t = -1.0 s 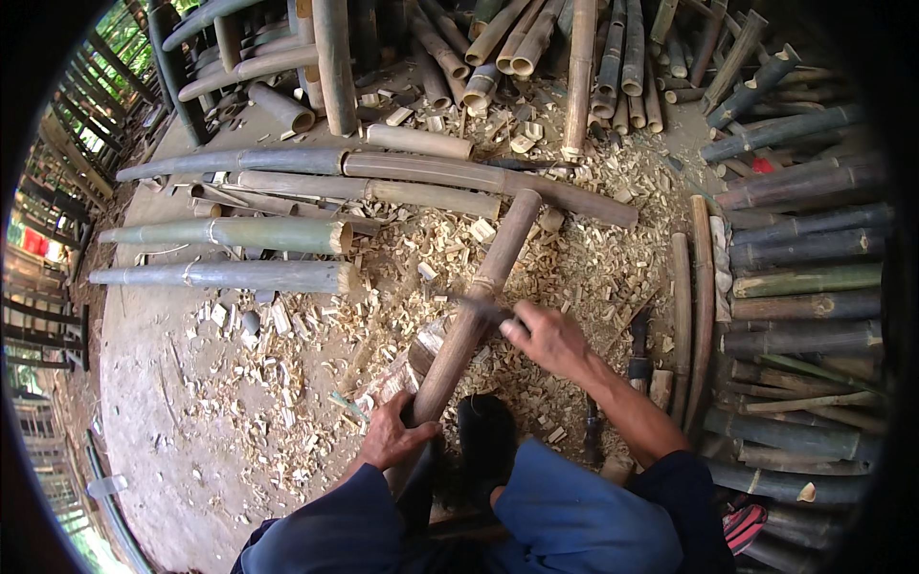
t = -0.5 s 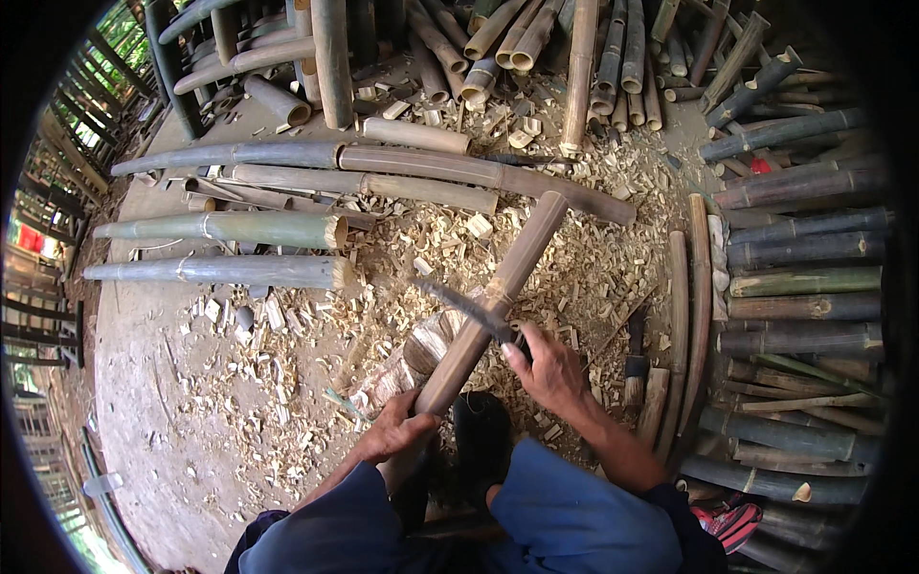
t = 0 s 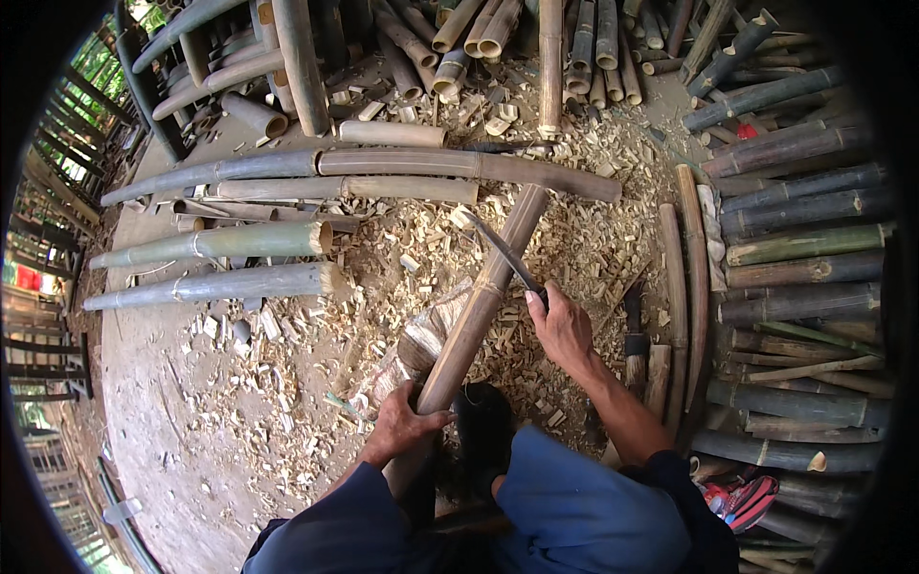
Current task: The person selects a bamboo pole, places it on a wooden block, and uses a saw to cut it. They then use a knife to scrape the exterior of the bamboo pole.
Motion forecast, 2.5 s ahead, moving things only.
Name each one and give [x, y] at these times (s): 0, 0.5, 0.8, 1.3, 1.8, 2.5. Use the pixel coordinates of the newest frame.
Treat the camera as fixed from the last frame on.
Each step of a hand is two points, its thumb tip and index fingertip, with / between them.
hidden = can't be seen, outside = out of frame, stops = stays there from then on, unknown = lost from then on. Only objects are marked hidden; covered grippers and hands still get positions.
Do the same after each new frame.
brown bamboo pole: [472, 319] [475, 318] [471, 314] [462, 310] [459, 303] [453, 259]
long knife with black handle: [510, 258] [521, 255] [512, 262] [502, 251] [519, 242] [556, 286]
left hand: [451, 419]/[425, 399] [451, 415]/[418, 396] [444, 413]/[424, 400] [433, 405]/[430, 403] [447, 418]/[428, 404] [402, 428]/[363, 398]
right hand: [518, 306]/[533, 312] [523, 307]/[536, 310] [529, 297]/[540, 298] [517, 299]/[530, 303] [533, 276]/[541, 287] [560, 304]/[549, 321]

